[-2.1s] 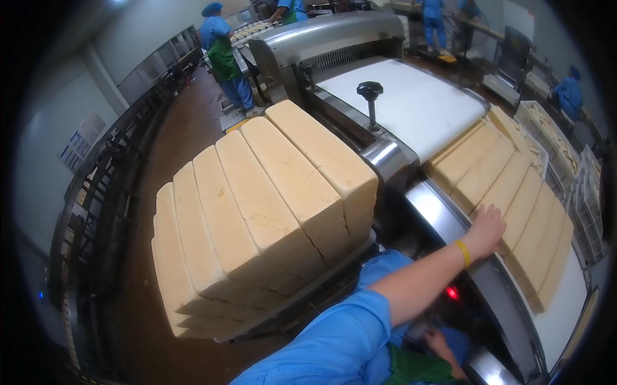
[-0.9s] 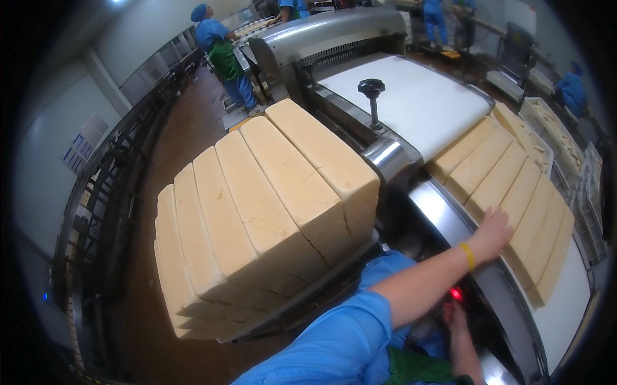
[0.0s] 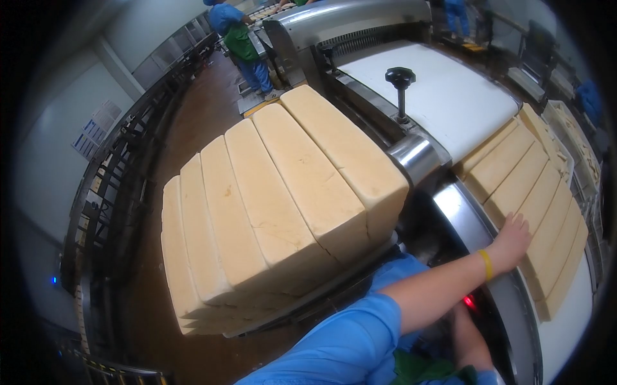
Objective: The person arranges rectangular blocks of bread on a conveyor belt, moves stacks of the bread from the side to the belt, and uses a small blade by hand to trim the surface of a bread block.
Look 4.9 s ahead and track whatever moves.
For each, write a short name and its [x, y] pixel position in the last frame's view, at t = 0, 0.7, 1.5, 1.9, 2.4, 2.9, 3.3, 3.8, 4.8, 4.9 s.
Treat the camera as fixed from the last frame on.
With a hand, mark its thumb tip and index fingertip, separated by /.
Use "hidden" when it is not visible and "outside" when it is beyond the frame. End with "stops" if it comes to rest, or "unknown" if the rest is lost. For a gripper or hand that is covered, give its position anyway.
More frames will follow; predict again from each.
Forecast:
left hand: [516, 264]/[526, 234] [516, 264]/[523, 233] [516, 263]/[523, 235] [515, 262]/[522, 237] [514, 261]/[520, 240] [503, 266]/[511, 247] [501, 265]/[507, 242] [507, 264]/[511, 246] [527, 269]/[542, 254] [527, 268]/[542, 252]
right hand: [439, 265]/[438, 264] [436, 262]/[434, 263] [434, 263]/[432, 265] [439, 267]/[436, 270] [440, 311]/[440, 313] [423, 344]/[427, 343] [419, 347]/[423, 345] [421, 344]/[425, 340] unknown

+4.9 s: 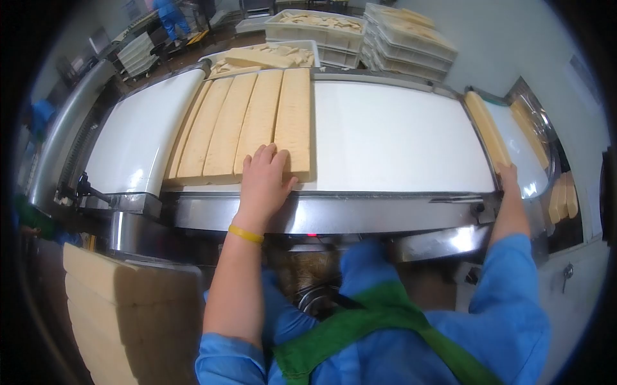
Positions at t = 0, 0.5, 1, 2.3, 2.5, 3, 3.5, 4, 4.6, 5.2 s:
long bread block: [487, 130] [486, 131] [439, 135] [257, 134] stops
row of bread blocks: [98, 277] [98, 277] [98, 277] [98, 277] [98, 277] [98, 277] [98, 277] [98, 277] [112, 342] [157, 339]
left hand: [290, 178]/[285, 153] [293, 178]/[281, 159] [288, 178]/[275, 156] [275, 199]/[263, 185] [284, 221]/[273, 208] [283, 267]/[272, 251] [219, 317]/[204, 306] unknown
right hand: [498, 161]/[503, 163] [502, 154]/[497, 162] [429, 138]/[445, 131] [328, 220]/[328, 196] [326, 220]/[330, 193] [331, 220]/[334, 194] [333, 218]/[334, 191] [204, 291]/[185, 272] [104, 297]/[100, 276] [138, 296]/[134, 303]

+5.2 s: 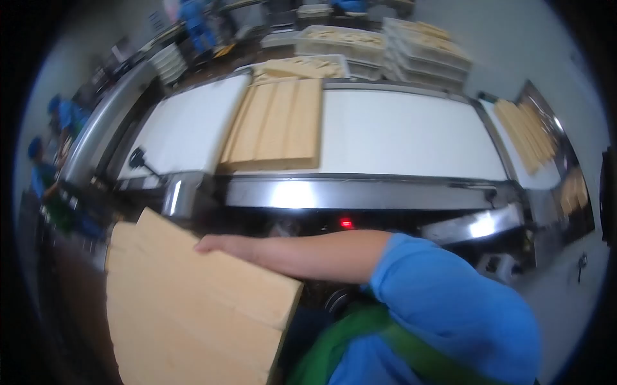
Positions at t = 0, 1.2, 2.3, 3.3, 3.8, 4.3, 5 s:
row of bread blocks: [193, 308] [299, 161] [380, 128] [367, 119] [364, 120] [355, 122] [355, 122]
long bread block: [516, 137] [516, 137] [516, 137] [516, 137] [479, 131] [456, 120] [444, 126]
long bread block: hidden [517, 121] [517, 121] [517, 121] [517, 121] [517, 121] [503, 136]
left hand: [159, 364]/[152, 357] [134, 215]/[133, 194] [336, 165]/[332, 140] [377, 161]/[369, 137] [386, 166]/[382, 147] [384, 164]/[380, 146] [379, 163]/[375, 145]
right hand: [195, 247]/[185, 258] [473, 165]/[429, 112] [442, 149]/[446, 129] [460, 145]/[462, 138] [495, 151]/[495, 152] [464, 150]/[461, 137] [512, 163]/[518, 153]

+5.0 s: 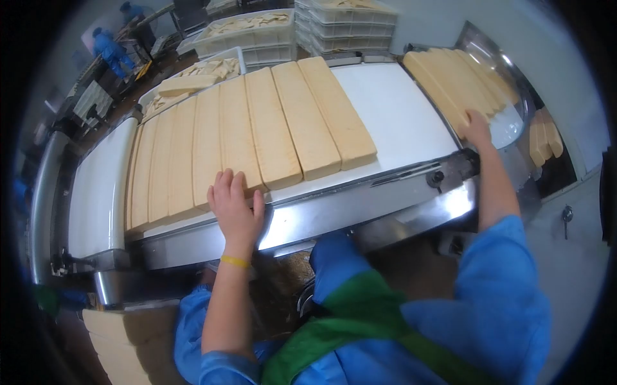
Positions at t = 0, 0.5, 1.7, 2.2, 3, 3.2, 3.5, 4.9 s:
long bread block: [337, 109] [337, 109] [337, 109] [337, 109] [310, 141] [310, 142] [307, 136] [307, 136]
long bread block: [442, 94] [408, 100] [366, 122] [355, 128] [338, 130] [336, 131] stops
long bread block: [461, 84] [461, 84] [384, 120] [361, 122] stops
long bread block: [476, 80] [476, 80] [476, 80] [476, 80] [476, 80] [476, 80] [476, 80] [447, 112]
left hand: [255, 193]/[241, 174] [253, 189]/[239, 173] [255, 189]/[249, 171] [254, 198]/[252, 179] [250, 202]/[249, 180] [253, 199]/[252, 179] [253, 193]/[251, 176] [262, 198]/[254, 181]
right hand: [460, 126]/[467, 111] [434, 119]/[429, 122] [395, 130]/[406, 111] [378, 166]/[376, 124] [340, 172]/[331, 138] [338, 174]/[330, 140] [350, 149]/[349, 127] [455, 130]/[458, 128]

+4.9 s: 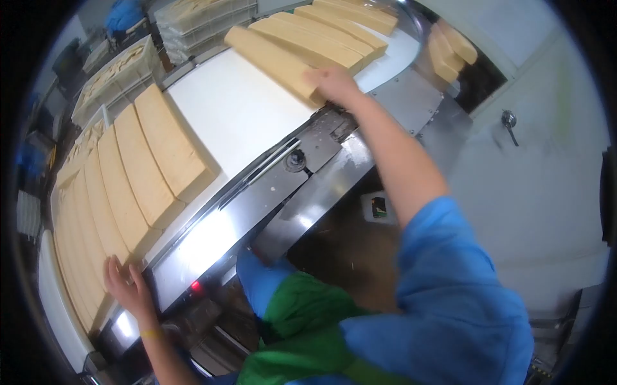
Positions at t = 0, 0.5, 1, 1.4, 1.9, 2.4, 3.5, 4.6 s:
long bread block: [277, 65] [192, 116] [147, 167] stops
left hand: [127, 267]/[112, 255] [126, 263]/[110, 252] [126, 263]/[113, 250] [124, 261]/[111, 247] [127, 248]/[114, 240] [126, 244]/[114, 239] [126, 247]/[116, 239] [130, 262]/[116, 248]
right hand: [305, 81]/[315, 76] [202, 161]/[200, 126] [236, 179]/[233, 155] [242, 178]/[234, 162] [245, 176]/[236, 164] [245, 177]/[235, 164] [242, 178]/[235, 165] [245, 177]/[241, 169]

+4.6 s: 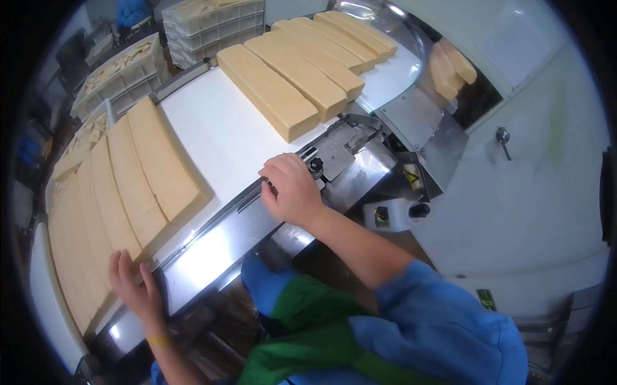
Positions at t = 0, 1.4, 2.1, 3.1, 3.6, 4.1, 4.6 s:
long bread block: [267, 93] [121, 188] [92, 230] stops
long bread block: [297, 75] [297, 75] [227, 110] [142, 172] stops
long bread block: [320, 64] [320, 64] [320, 64] [239, 108] [199, 127] stops
long bread block: [323, 46] [323, 46] [323, 46] [323, 46] [291, 64] [282, 79] [248, 96]
long bread block: [340, 40] [340, 40] [340, 40] [340, 40] [340, 40] [340, 40] [310, 62]
left hand: [137, 266]/[123, 251] [144, 369]/[134, 362] [148, 371]/[138, 364] [151, 369]/[140, 360] stops
right hand: [269, 182]/[266, 174] [187, 191]/[191, 151] [254, 131]/[273, 101] [264, 123]/[270, 112] [292, 89]/[304, 74] [297, 105]/[311, 95] [328, 91]/[346, 74]

